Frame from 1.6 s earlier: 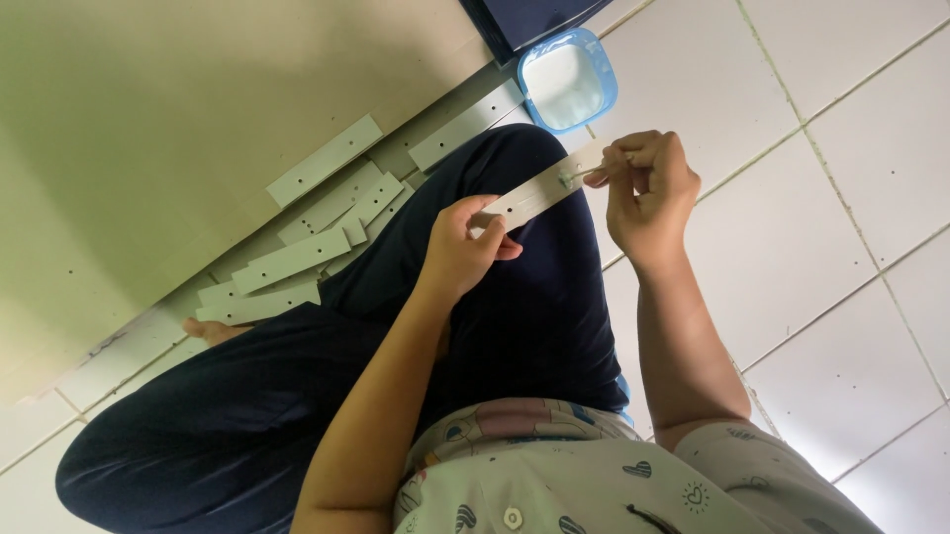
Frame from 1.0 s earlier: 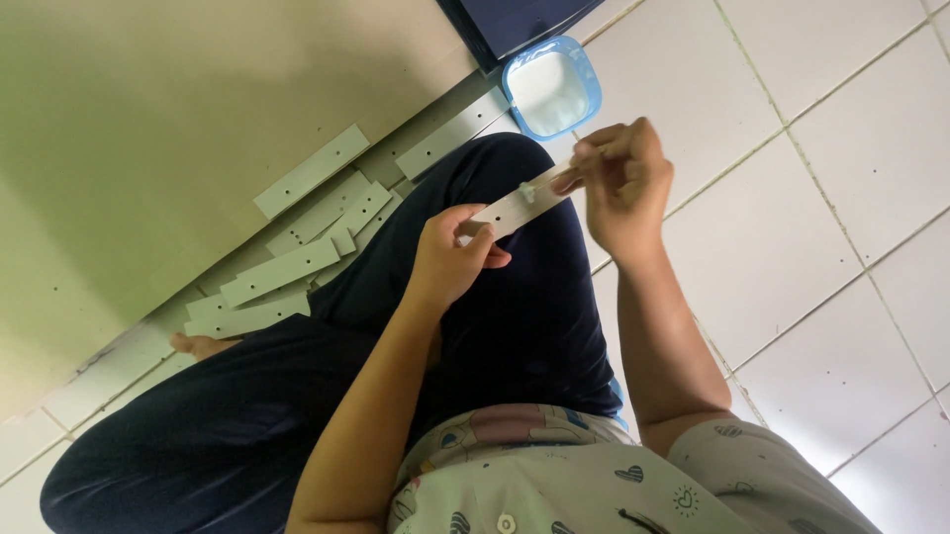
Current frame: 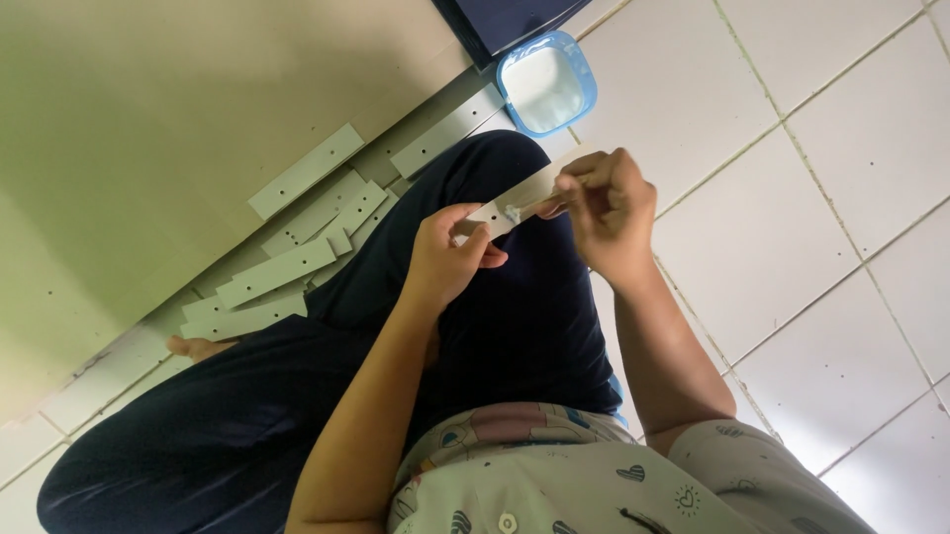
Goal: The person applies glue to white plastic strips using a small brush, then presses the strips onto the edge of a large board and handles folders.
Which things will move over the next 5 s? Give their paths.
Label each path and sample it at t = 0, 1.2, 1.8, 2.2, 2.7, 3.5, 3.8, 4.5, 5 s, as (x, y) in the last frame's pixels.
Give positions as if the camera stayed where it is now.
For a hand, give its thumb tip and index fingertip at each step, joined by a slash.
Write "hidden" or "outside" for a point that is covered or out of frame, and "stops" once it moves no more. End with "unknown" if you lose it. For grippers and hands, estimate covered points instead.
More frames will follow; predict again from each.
white strip with two holes: (522, 200) (520, 198) (527, 190) (528, 187) (556, 141) (565, 136) (509, 140) (1, 341) outside
small glue brush: (540, 203) (559, 177) (583, 101) (575, 108) (577, 111) (565, 121) (565, 121) (565, 121) hidden
left hand: (485, 230)/(484, 208) (483, 226)/(481, 206) (480, 221)/(483, 205) (484, 218)/(481, 202) (513, 162)/(510, 148) (517, 157)/(531, 144) (452, 176)/(465, 155) outside outside
right hand: (559, 175)/(582, 187) (590, 140)/(606, 155) (602, 83)/(610, 95) (586, 102)/(610, 101) (581, 107)/(601, 105) (619, 128)/(647, 92) (585, 118)/(588, 116) (125, 263)/(106, 257) (8, 321)/outside

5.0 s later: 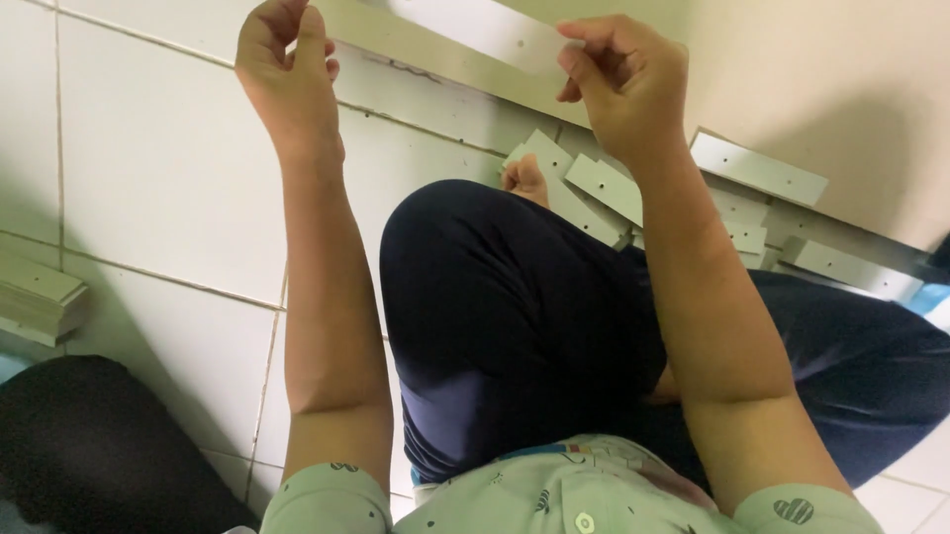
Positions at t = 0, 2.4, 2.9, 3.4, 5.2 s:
white strip with two holes: (453, 18) (423, 49) (420, 49) (422, 48) (429, 52)
left hand: (308, 13)/(311, 9) (349, 50)/(350, 37) unknown
right hand: (565, 48)/(561, 38) (465, 82)/(479, 47) (469, 81)/(477, 47) (475, 77)/(478, 45) (479, 74)/(473, 57)

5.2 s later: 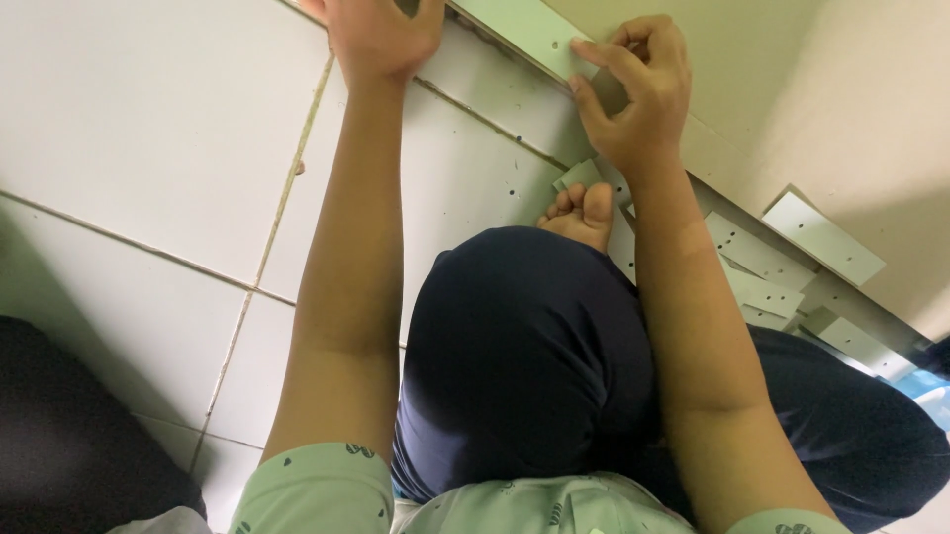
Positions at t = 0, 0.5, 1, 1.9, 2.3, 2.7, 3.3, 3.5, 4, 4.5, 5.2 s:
white strip with two holes: (517, 21) (514, 18) (497, 4) (485, 49) (484, 50) (483, 51) (500, 60) (505, 59) (502, 54) (490, 83) (535, 177)
large navy POLO paper sheet with beige backing: (794, 104) (794, 104) (794, 104) (794, 104) (794, 104) (794, 104) (794, 104) (794, 104) (794, 104) (794, 104) (861, 162)
right hand: (574, 68)/(576, 47) (572, 62)/(574, 49) (519, 75)/(504, 16) (515, 99)/(492, 79) (517, 97)/(492, 80) (518, 97)/(492, 77) (558, 99)/(581, 25) (548, 118)/(629, 24) (529, 90)/(509, 50) (564, 206)/(567, 137) outside

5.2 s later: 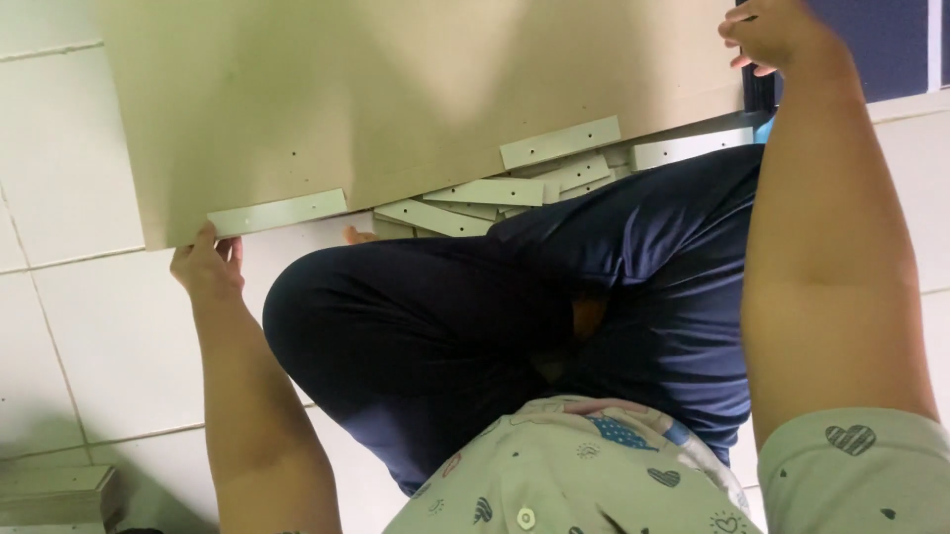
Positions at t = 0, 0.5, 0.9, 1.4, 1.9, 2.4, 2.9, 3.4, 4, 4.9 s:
white strip with two holes: (278, 214) (264, 200) (283, 200) (283, 200) (283, 200) (283, 200) (283, 200) (283, 200) (283, 200) (297, 177)
large navy POLO paper sheet with beige backing: (416, 86) (406, 72) (445, 65) (411, 68) (409, 78) (416, 73) (359, 78) (350, 62) (373, 75) (435, 88)
left hand: (212, 222)/(206, 229) (176, 213)/(164, 192) unknown
right hand: (726, 33)/(719, 26) (681, 48)/(681, 31) (671, 39)/(654, 10) outside (656, 43)/(701, 28) (695, 21)/(695, 1) (508, 83)/(504, 67) (550, 36)/outside (583, 27)/(606, 16) (651, 54)/(657, 18)

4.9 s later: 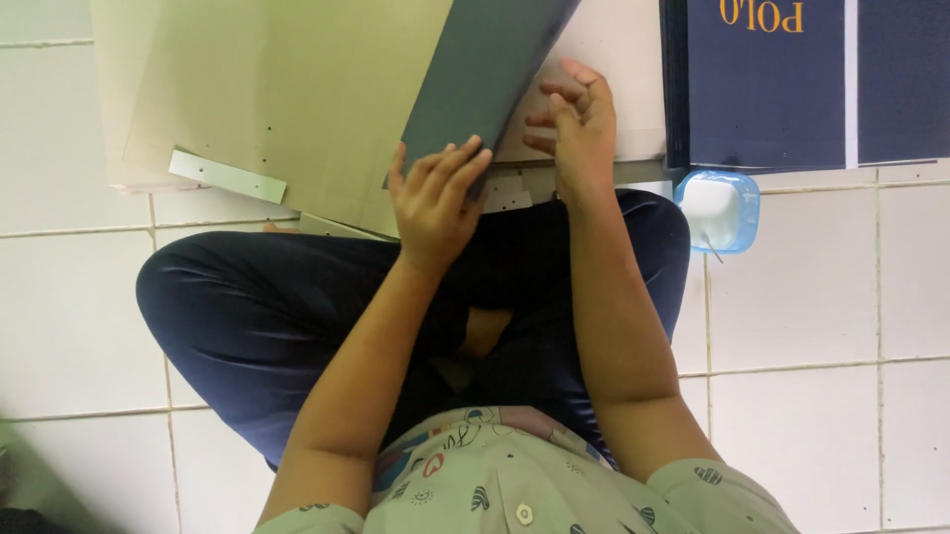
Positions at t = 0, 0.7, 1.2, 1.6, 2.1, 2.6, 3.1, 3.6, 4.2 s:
white strip with two holes: (227, 177) (220, 172) (202, 158) (186, 147) (164, 131) (108, 106) (103, 118) (104, 135) (111, 153)
large navy POLO paper sheet with beige backing: (334, 101) (338, 78) (387, 48) (375, 77) (361, 70) (314, 82) (321, 92) (310, 80) (241, 76)
left hand: (478, 174)/(491, 156) (433, 84)/(403, 41) (368, 69)/(365, 77) (255, 93)/(292, 104) (347, 100)/(354, 156) (160, 160)/(237, 156) (85, 177)/(181, 164) outside/(60, 176) (98, 189)/(170, 187)
right hand: (561, 95)/(565, 63) (539, 27)/(520, 62) (438, 70)/(443, 79) (467, 89)/(456, 100) (420, 133)/(434, 123) (551, 116)/(556, 130) (629, 100)/(603, 130) (710, 71)/(685, 87) (241, 103)/(295, 143)

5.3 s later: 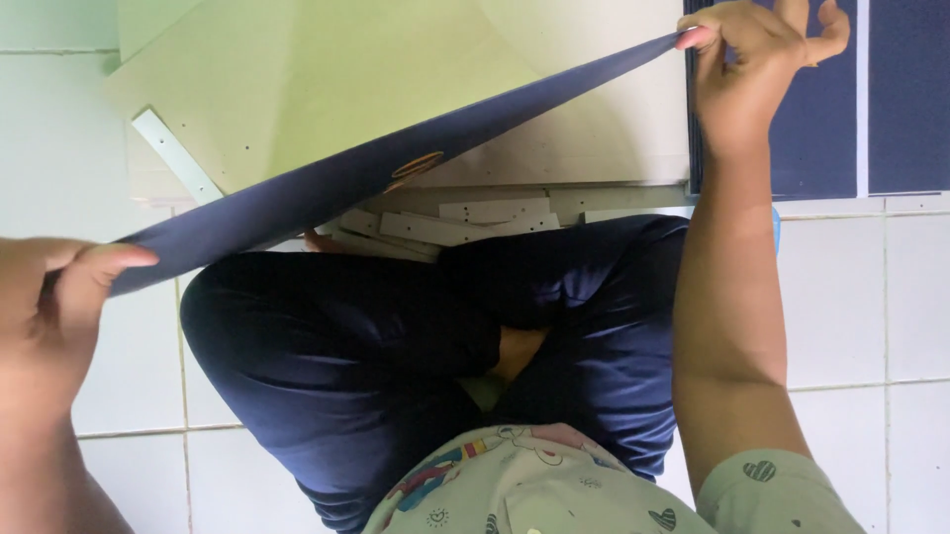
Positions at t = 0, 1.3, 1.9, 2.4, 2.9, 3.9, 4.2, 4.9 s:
white strip with two holes: (177, 156) (180, 183) (233, 195) (262, 184) (252, 186) (252, 186) hidden hidden
large navy POLO paper sheet with beige backing: (378, 111) (386, 156) (379, 117) (392, 110) (378, 85) (391, 90) (344, 93) (403, 58)
left hand: (126, 247)/(85, 306) (524, 381)/(484, 389) (598, 211)/(582, 216) (287, 129)/(272, 133) (185, 161)/(152, 179) (213, 142)/(139, 155) (163, 152)/(149, 152) (396, 87)/(393, 55)
right hand: (703, 8)/(682, 54) (569, 188)/(574, 143) (622, 95)/(646, 56) (604, 128)/(639, 71) (593, 106)/(588, 88) (263, 150)/(233, 120) (205, 160)/(200, 128) (376, 4)/(409, 39)

